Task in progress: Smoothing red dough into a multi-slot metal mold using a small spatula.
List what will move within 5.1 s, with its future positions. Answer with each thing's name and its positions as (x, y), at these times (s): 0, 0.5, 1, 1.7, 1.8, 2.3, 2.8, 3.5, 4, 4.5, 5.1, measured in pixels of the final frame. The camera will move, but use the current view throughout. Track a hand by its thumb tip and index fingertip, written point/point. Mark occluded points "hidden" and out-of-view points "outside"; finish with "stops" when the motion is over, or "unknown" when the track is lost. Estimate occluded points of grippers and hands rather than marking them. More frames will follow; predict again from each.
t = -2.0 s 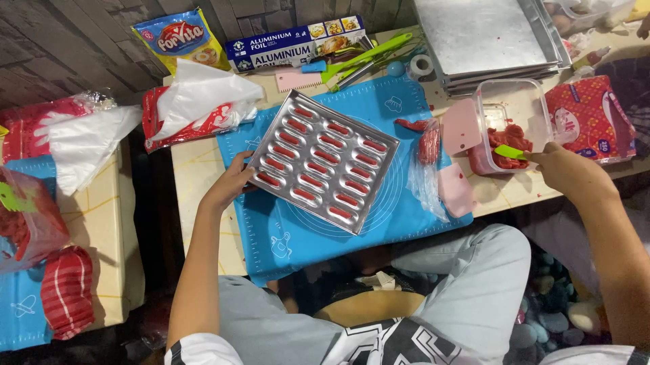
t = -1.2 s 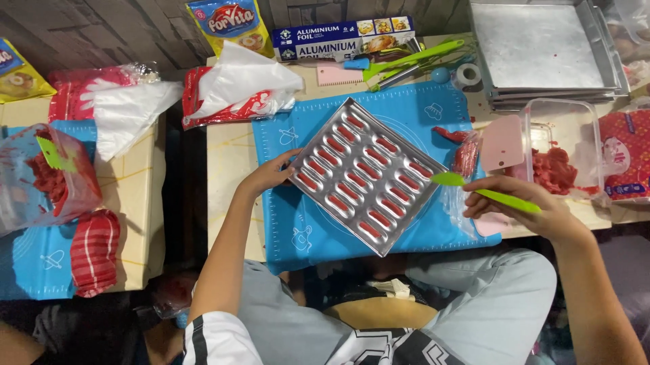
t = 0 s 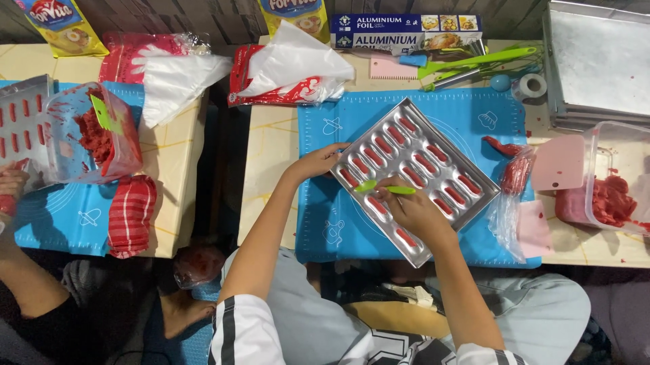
small green silicone spatula: (384, 188) (375, 181) (388, 178) (382, 164) (380, 165) (376, 153) (388, 146) (398, 158) (415, 150) (404, 136) (425, 152)
right hand: (385, 194)/(375, 193) (373, 186)/(369, 185) (386, 181)/(386, 182) (382, 165)/(385, 168) (378, 167)/(380, 170) (375, 155)/(374, 154) (387, 148)/(386, 149) (398, 158)/(398, 168) (413, 150)/(410, 158) (400, 135)/(400, 148) (433, 153)/(425, 151)

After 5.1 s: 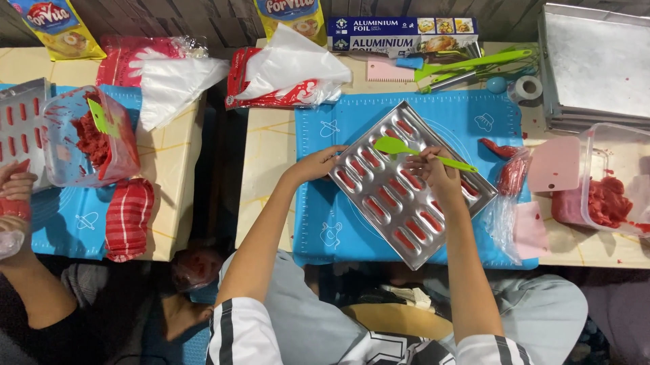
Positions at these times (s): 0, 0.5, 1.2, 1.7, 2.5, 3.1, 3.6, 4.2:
small green silicone spatula: (422, 154) (423, 159) (429, 166) (446, 163) (431, 128) (436, 144) (437, 145) (457, 150)
right hand: (431, 154)/(423, 152) (430, 159)/(423, 158) (438, 167)/(428, 166) (455, 164)/(445, 161) (422, 125)/(420, 130) (444, 147)/(438, 144) (448, 149)/(440, 144) (469, 153)/(463, 148)

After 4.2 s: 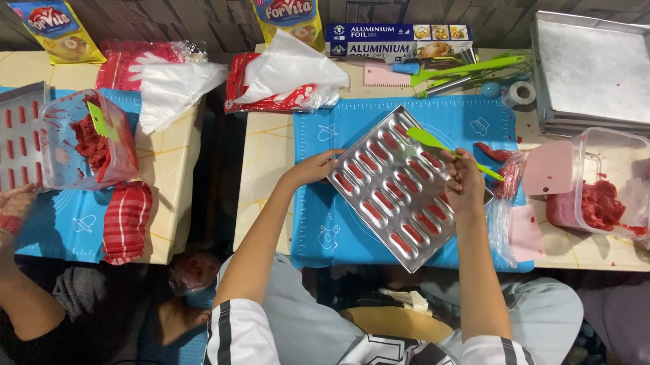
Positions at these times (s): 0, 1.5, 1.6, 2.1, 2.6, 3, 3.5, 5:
small green silicone spatula: (453, 153) (467, 153) (459, 147) (431, 125) (452, 134) (472, 145) (487, 173) (478, 167)
right hand: (465, 156)/(459, 151) (471, 146)/(457, 149) (459, 137)/(446, 143) (426, 123)/(428, 135) (441, 130)/(434, 141) (463, 140)/(451, 146) (483, 174)/(469, 167) (471, 164)/(457, 163)

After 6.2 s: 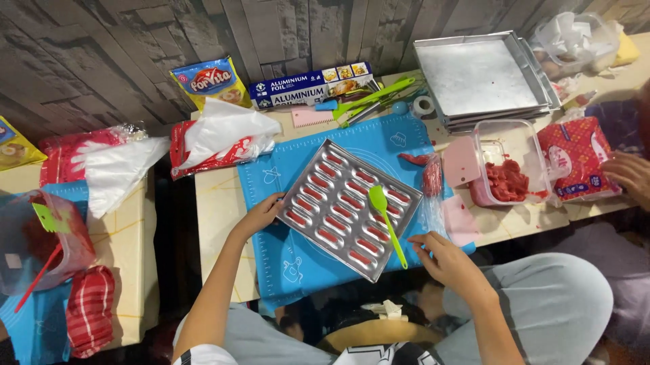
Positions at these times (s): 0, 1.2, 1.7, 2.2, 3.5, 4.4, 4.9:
small green silicone spatula: (388, 223) (388, 223) (388, 223) (388, 223) (417, 185) (407, 179) (396, 181)
right hand: (417, 249)/(411, 243) (360, 313)/(363, 311) (363, 310)/(363, 311) (394, 317)/(384, 311) (434, 207)/(426, 203) (416, 201)/(407, 193) (410, 207)/(399, 200)

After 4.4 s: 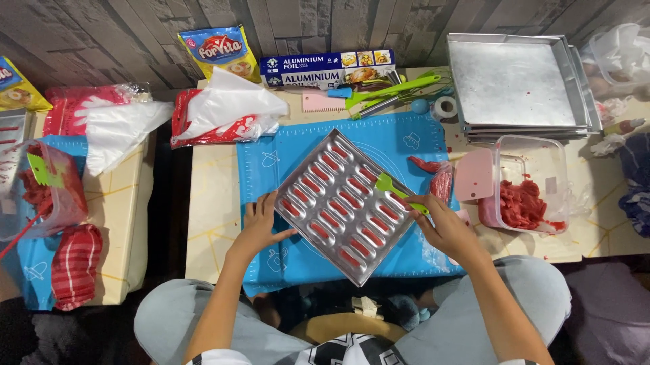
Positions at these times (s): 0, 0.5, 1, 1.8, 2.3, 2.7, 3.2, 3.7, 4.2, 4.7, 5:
small green silicone spatula: (402, 196) (391, 196) (390, 194) (389, 188) (394, 192) (393, 194) (398, 195) (400, 202) (392, 206) stops
right hand: (413, 215)/(406, 205) (405, 220)/(396, 211) (410, 220)/(397, 209) (407, 213)/(394, 203) (417, 212)/(404, 204) (415, 211)/(402, 204) (420, 211)/(408, 203) (413, 218)/(409, 210) (402, 225)/(401, 216) (401, 228)/(400, 218) (398, 231)/(393, 221)

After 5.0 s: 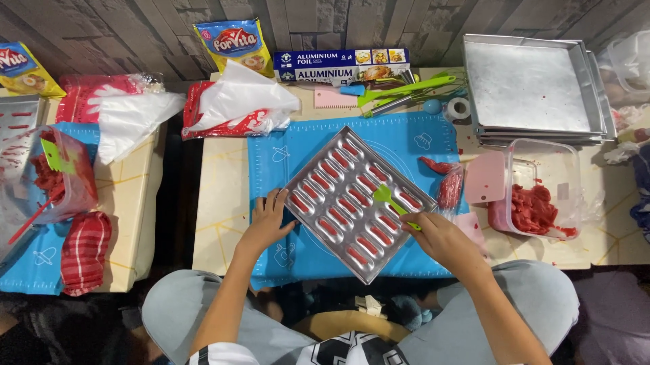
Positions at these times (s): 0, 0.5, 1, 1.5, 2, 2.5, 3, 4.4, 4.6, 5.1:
small green silicone spatula: (397, 208) (395, 213) (394, 211) (384, 197) (387, 200) (380, 201) (420, 180) (440, 177) (437, 179) (401, 185)
multi-slot metal mold tray: (359, 204) (359, 204) (359, 204) (359, 204) (359, 204) (359, 204) (359, 204) (357, 204) (358, 203) (352, 188)
left hand: (293, 223)/(286, 193) (293, 223)/(286, 193) (293, 223)/(286, 192) (294, 222)/(287, 192) (294, 223)/(287, 192) (293, 222)/(287, 192) (294, 222)/(287, 192) (336, 257)/(338, 250) (336, 251)/(337, 244) (309, 222)/(310, 217)
right hand: (408, 231)/(403, 221) (404, 233)/(400, 224) (407, 230)/(400, 221) (401, 224)/(396, 215) (399, 225)/(397, 216) (390, 228)/(388, 218) (440, 201)/(431, 190) (463, 196)/(456, 186) (460, 197)/(453, 186) (427, 212)/(415, 199)

